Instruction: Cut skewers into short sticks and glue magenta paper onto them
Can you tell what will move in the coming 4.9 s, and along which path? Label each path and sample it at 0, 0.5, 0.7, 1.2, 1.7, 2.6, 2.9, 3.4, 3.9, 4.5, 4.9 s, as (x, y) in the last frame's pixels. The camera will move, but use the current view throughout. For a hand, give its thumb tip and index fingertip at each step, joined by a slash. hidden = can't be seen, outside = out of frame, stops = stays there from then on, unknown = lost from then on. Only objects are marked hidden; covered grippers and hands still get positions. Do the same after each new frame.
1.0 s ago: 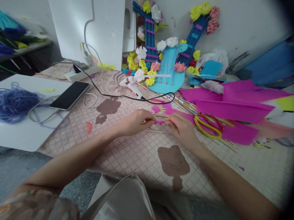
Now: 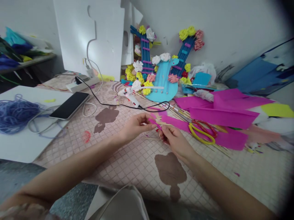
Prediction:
small rolled magenta paper piece: (158, 127) (158, 131) (155, 127) (154, 125) (154, 131) (155, 140) (141, 128) (128, 124) (126, 127) (123, 126) (113, 121)
left hand: (157, 127)/(155, 123) (157, 125)/(154, 126) (157, 126)/(154, 126) (157, 128)/(153, 127) (156, 131)/(154, 131) (158, 140)/(157, 138) (143, 129)/(141, 127) (128, 123)/(128, 121) (127, 126)/(127, 123) (124, 125)/(123, 123) (114, 119)/(112, 117)
right hand: (162, 124)/(160, 136) (160, 128)/(159, 137) (156, 132)/(158, 136) (154, 133)/(157, 134) (157, 129)/(158, 134) (157, 130)/(158, 132) (157, 123)/(158, 126) (123, 126)/(130, 121) (126, 125)/(130, 122) (124, 128)/(125, 123) (134, 104)/(135, 101)

